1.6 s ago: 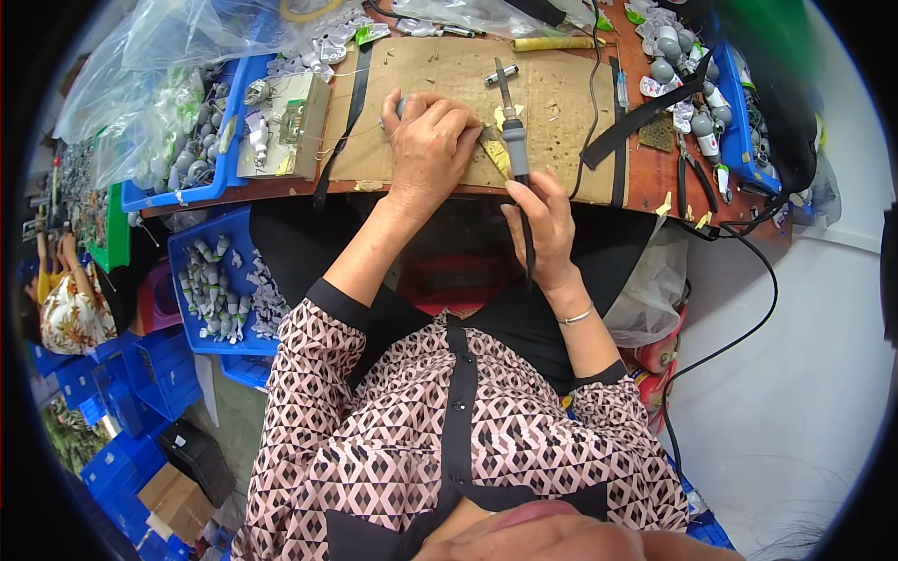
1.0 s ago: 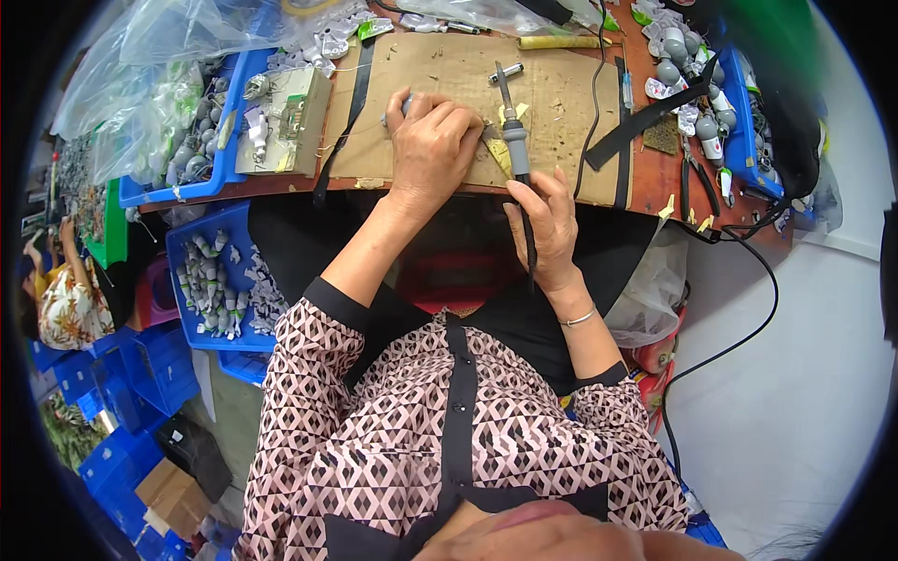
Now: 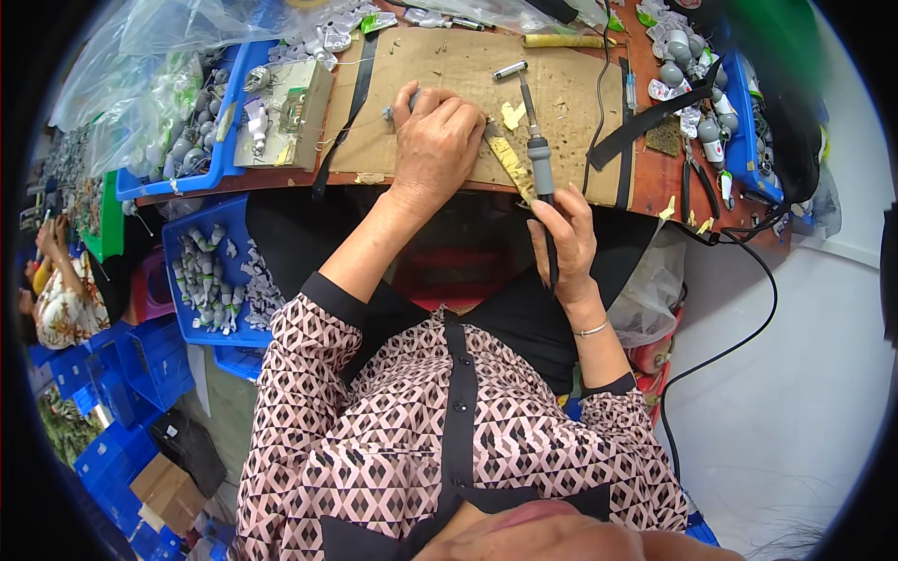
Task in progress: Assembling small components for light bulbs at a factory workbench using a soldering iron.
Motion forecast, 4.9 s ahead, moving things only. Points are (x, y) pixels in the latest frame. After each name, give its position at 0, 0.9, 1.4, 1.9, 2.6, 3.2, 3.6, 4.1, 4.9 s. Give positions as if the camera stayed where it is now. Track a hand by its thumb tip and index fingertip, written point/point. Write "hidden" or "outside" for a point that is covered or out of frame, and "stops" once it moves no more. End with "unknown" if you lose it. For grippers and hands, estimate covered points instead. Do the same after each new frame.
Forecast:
grey-handled soldering iron: (540, 160) (529, 159) (573, 158) (546, 141) (541, 140) (557, 139) (525, 63) (542, 57) (567, 51)
right hand: (530, 219)/(533, 202) (525, 215)/(526, 201) (533, 219)/(533, 209) (510, 196)/(513, 187) (509, 198)/(509, 189) (511, 198)/(520, 193) (523, 141)/(521, 135) (515, 132)/(526, 128) (539, 124)/(541, 125)

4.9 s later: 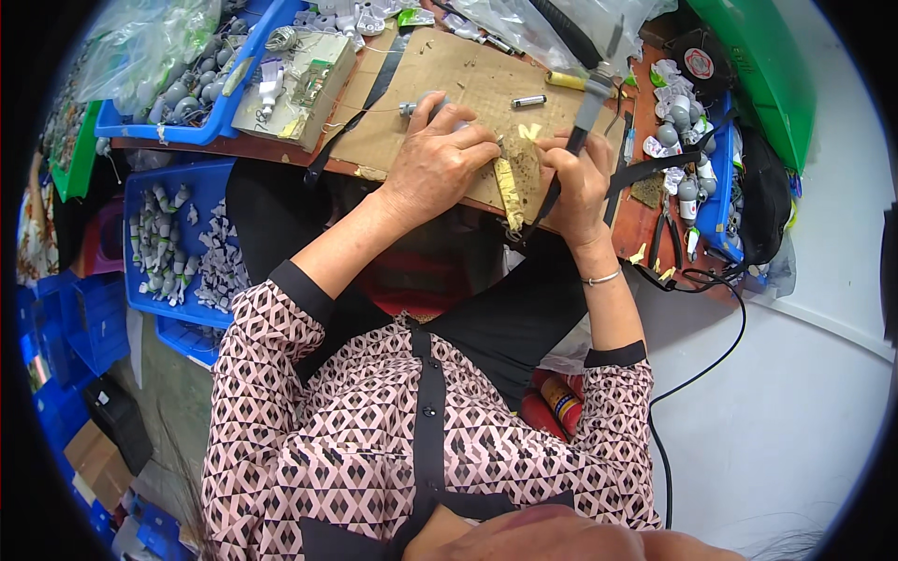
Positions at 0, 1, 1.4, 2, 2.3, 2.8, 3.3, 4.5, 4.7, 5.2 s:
grey-handled soldering iron: (593, 98) (529, 96) (530, 96) (526, 94) (537, 94) (668, 80) (671, 99) stops
blade with yellow taped handle: (508, 188) (508, 188) (504, 172) (500, 169) (504, 167) (498, 160) (500, 176) (500, 176) (500, 176) (513, 186)
left hand: (481, 156)/(492, 150) (491, 184)/(500, 176) (507, 232)/(514, 215) (508, 229)/(512, 215) (507, 228)/(516, 212) (488, 225)/(508, 202) (451, 168)/(467, 154) (476, 162)/(485, 128) (482, 156)/(483, 140) (488, 129)/(481, 125)
right hand: (544, 156)/(549, 159) (518, 165)/(515, 156) (518, 166)/(519, 157) (516, 165)/(516, 155) (520, 168)/(521, 157) (648, 102)/(651, 84) (619, 472)/(606, 464) (522, 208)/(526, 199) (531, 174)/(536, 168) (516, 206)/(536, 210)

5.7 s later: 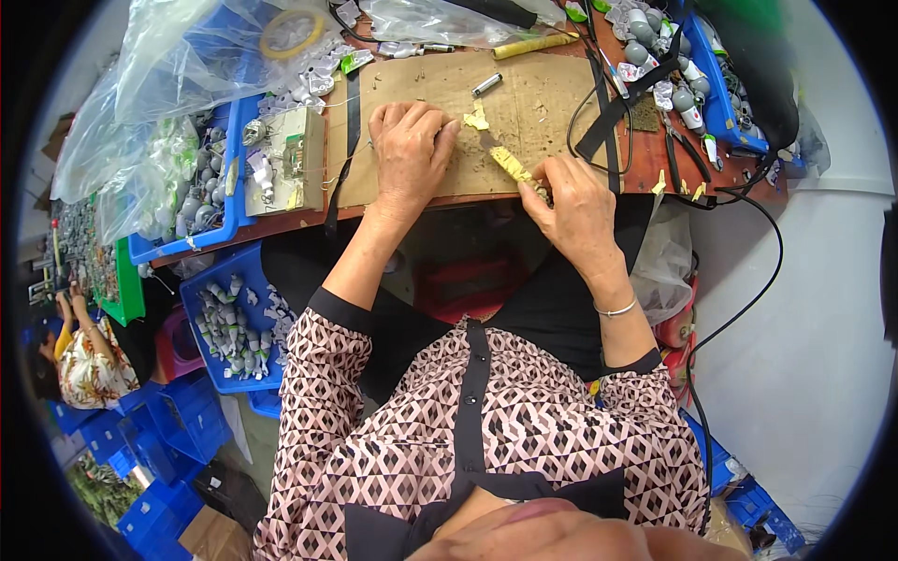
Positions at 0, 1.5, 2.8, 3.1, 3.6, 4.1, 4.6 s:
grey-handled soldering iron: (588, 25) (588, 25) (588, 25) (588, 25) (588, 25) (581, 4) (646, 11)
blade with yellow taped handle: (511, 164) (490, 165) stops
left hand: (454, 126)/(445, 127) (439, 140)/(440, 142) (452, 139)/(446, 133) stops
right hand: (525, 184)/(544, 179) (483, 138)/(477, 124) (473, 135)/(470, 124) (472, 131)/(468, 124) (522, 91)/(516, 79) (599, 15)/(577, 5) (663, 59)/(670, 51)

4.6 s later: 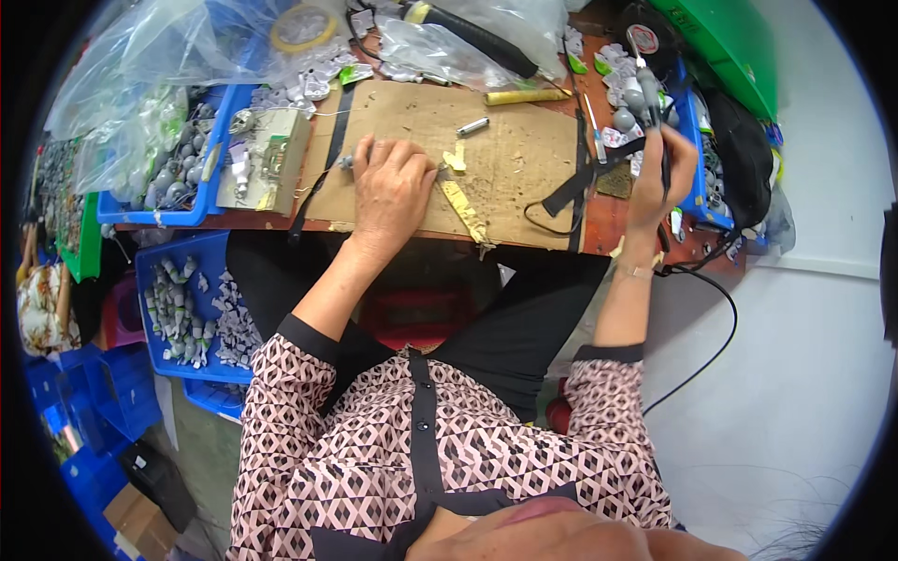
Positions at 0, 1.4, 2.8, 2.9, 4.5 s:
grey-handled soldering iron: (648, 90) (620, 249) (631, 252) stops
right hand: (651, 134)/(660, 127) (621, 285)/(621, 278) (644, 282)/(637, 270) (647, 280)/(640, 268) (655, 275)/(643, 262)

